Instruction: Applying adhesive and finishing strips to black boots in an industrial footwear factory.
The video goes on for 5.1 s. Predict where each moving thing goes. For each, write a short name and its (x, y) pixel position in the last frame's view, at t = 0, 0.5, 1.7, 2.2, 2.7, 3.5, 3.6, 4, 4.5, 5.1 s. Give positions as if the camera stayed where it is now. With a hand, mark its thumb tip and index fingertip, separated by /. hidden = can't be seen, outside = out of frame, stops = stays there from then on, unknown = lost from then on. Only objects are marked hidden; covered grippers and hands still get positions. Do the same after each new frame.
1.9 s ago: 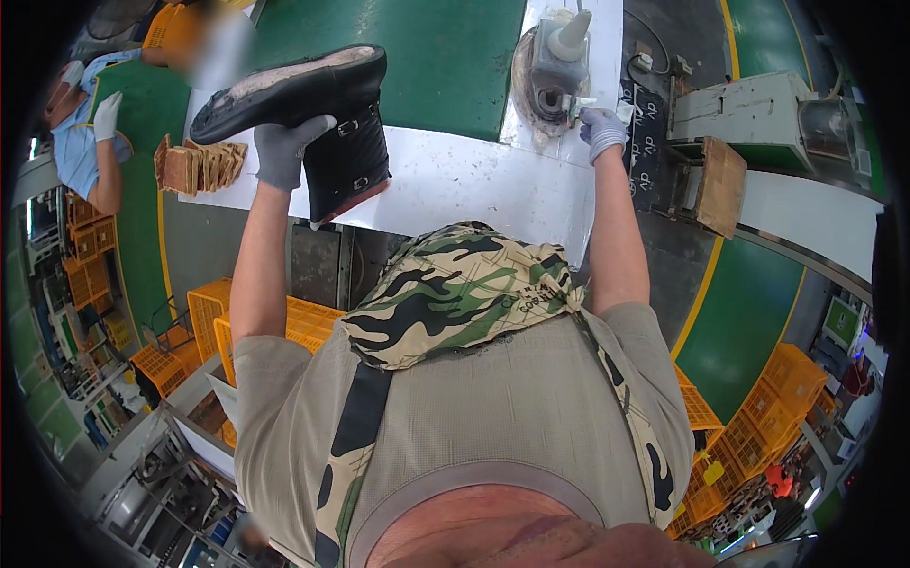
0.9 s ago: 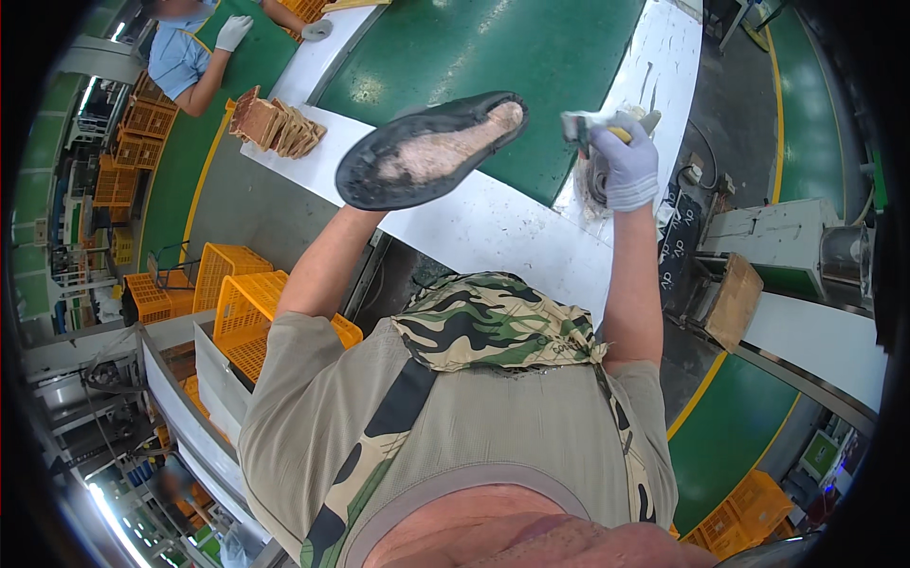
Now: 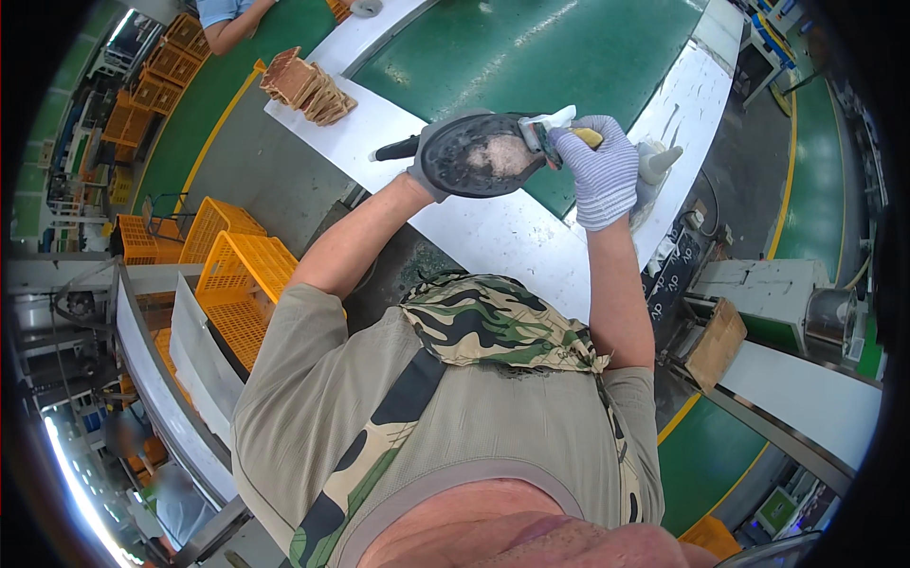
black quilted boot with buckles: (478, 155) (490, 144) (471, 233) (489, 240) (499, 239) (491, 247) (489, 248) (456, 254) (330, 273) (208, 381)
yellow-handled adhesive applicator: (559, 132) (523, 93) (506, 106) (524, 182) (528, 237) (531, 249) (529, 248) (518, 245) (552, 194) (538, 195)
left hand: (475, 143)/(493, 124) (496, 163)/(507, 133) (459, 244)/(486, 221) (467, 245)/(492, 219) (468, 243)/(491, 220) (457, 233)/(477, 225) (454, 234)/(471, 224) (439, 241)/(445, 216) (348, 215)/(333, 194) (189, 376)/(185, 362)
right hand: (554, 132)/(568, 129) (515, 95)/(538, 92) (507, 106)/(517, 102) (526, 183)/(541, 178) (532, 240)/(544, 233) (535, 252)/(545, 248) (532, 252)/(542, 248) (520, 235)/(526, 234) (567, 188)/(556, 183) (548, 185)/(538, 186)

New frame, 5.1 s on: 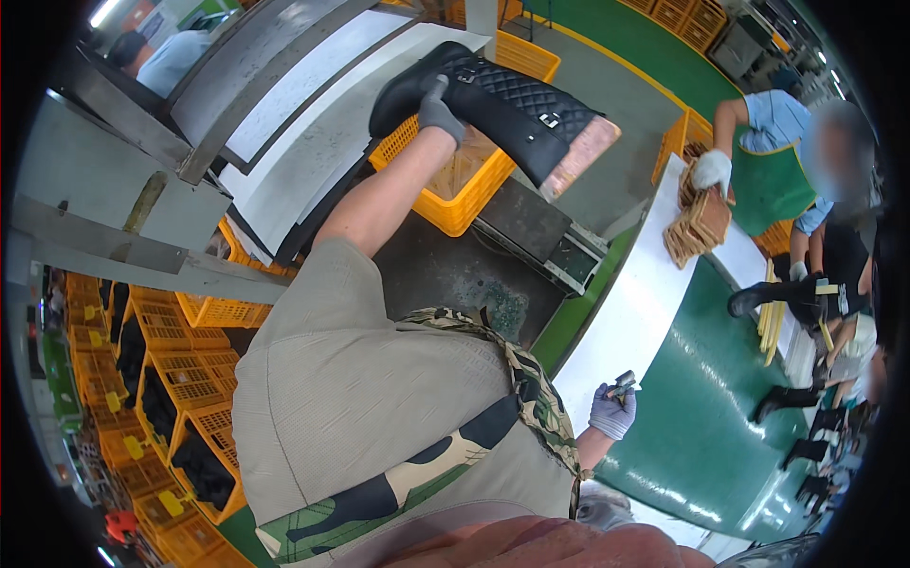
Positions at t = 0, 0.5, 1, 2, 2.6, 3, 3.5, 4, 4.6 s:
black quilted boot with buckles: (491, 108) (321, 53) (326, 48) (335, 41) (547, 58) stops
yellow-handled adhesive applicator: (621, 386) (617, 362) (610, 346) (617, 379) (582, 423) (535, 445) (535, 440) (540, 433) (542, 431)
left hand: (445, 75)/(454, 72) (303, 79)/(302, 81) (266, 91)/(276, 95) (394, 67)/(395, 62) (576, 279)/(578, 278) (565, 315)/(594, 307) (563, 308)/(596, 296) stops
right hand: (632, 392)/(628, 385) (630, 366)/(626, 358) (623, 348)/(618, 340) (630, 385)/(627, 375) (584, 431)/(587, 426) (539, 456)/(540, 450) (541, 452)/(541, 442) (542, 445)/(542, 440) (540, 442)/(543, 439)

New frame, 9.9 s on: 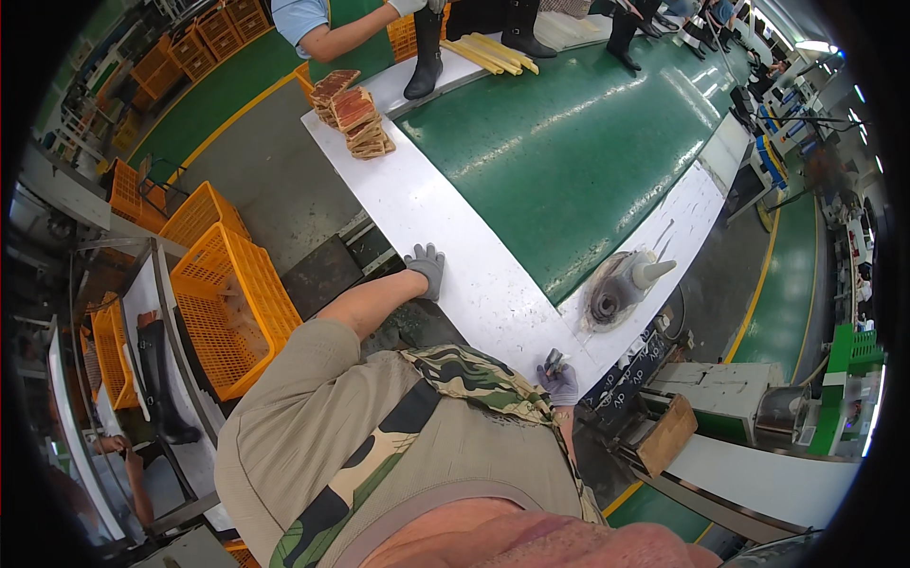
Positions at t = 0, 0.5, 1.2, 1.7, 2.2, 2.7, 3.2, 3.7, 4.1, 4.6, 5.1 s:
yellow-handled adhesive applicator: (553, 364) (553, 362) (555, 351) (558, 349) (562, 352) (564, 355) (564, 355) (563, 355) (563, 352) (557, 351) (592, 350)
right hand: (567, 364)/(560, 361) (565, 365)/(560, 359) (567, 353)/(559, 349) (572, 351)/(566, 350) (575, 355)/(569, 350) (578, 361)/(571, 355) (577, 362)/(572, 352) (576, 361)/(570, 351) (577, 360)/(571, 353) (568, 361)/(566, 355) (601, 352)/(599, 346)

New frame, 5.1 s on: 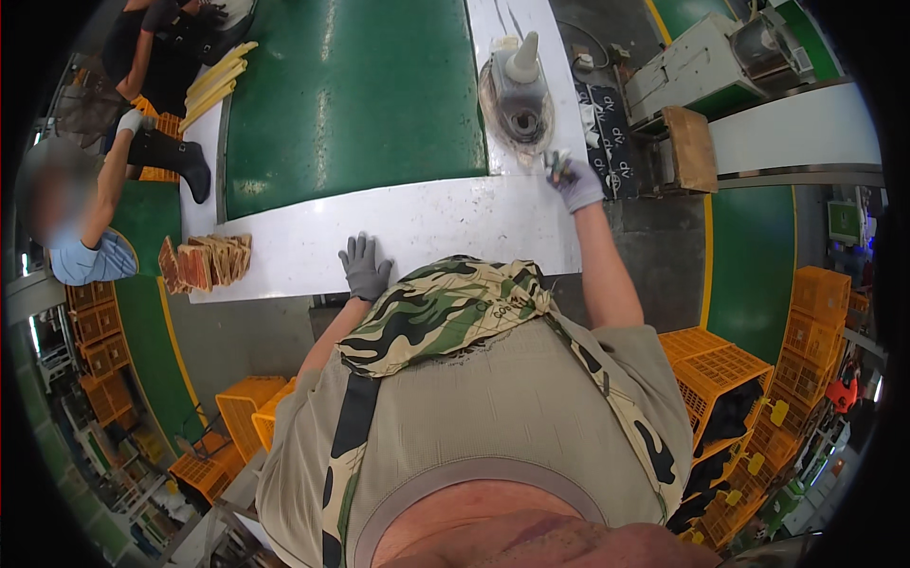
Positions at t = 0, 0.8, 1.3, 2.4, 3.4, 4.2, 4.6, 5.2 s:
yellow-handled adhesive applicator: (556, 166) (522, 120) (520, 121) (538, 136) (555, 127) (430, 51) (401, 73) (400, 83)
black boot with yellow insert: (171, 156) (171, 156) (171, 156) (391, 129) (358, 103) (341, 138) (350, 150) (384, 121)
left hand: (387, 265)/(370, 241) (403, 276)/(378, 247) unknown
right hand: (564, 159)/(557, 157) (524, 123)/(527, 117) (531, 123)/(532, 121) (544, 140)/(548, 140) (557, 122)/(560, 124) (436, 45)/(441, 41) (400, 71)/(411, 62) (396, 87)/(412, 70)

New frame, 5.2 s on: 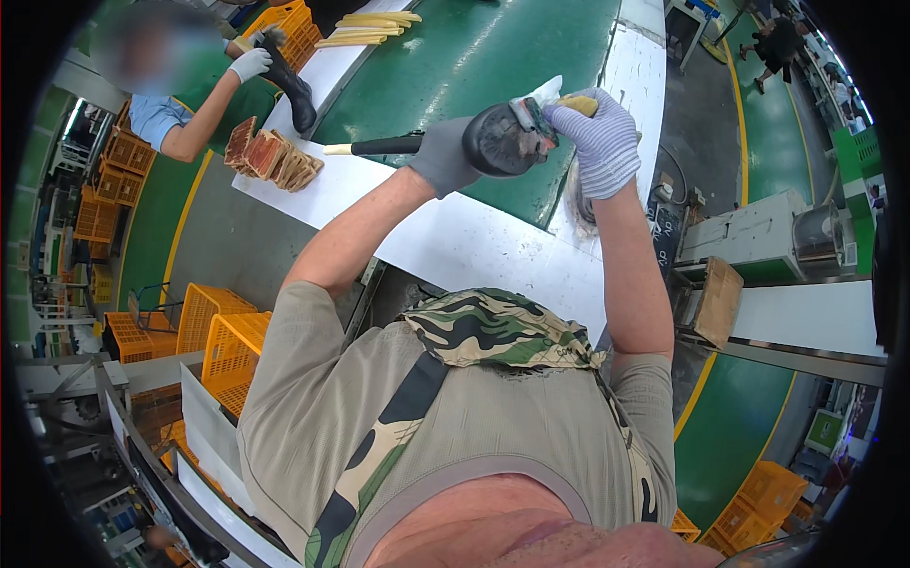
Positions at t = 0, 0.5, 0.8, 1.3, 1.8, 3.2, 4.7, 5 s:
yellow-handled adhesive applicator: (549, 106) (545, 87) (535, 111) (538, 162) (525, 203) (536, 257) (489, 248) (445, 251)
black boot with yellow insert: (491, 142) (484, 194) (478, 216) (480, 232) (464, 236) (450, 245) (207, 372) (212, 473)
left hand: (496, 153)/(493, 138) (468, 215)/(491, 186) (462, 227)/(485, 205) (473, 244)/(524, 193) (470, 241)/(517, 200) (458, 241)/(481, 228) (183, 445)/(181, 429) (221, 515)/(218, 508)
right hand: (547, 106)/(560, 104) (543, 89)/(557, 84) (533, 111)/(550, 106) (543, 168)/(551, 160) (528, 210)/(535, 200) (543, 261)/(553, 257) (495, 239)/(490, 234) (444, 239)/(440, 234)

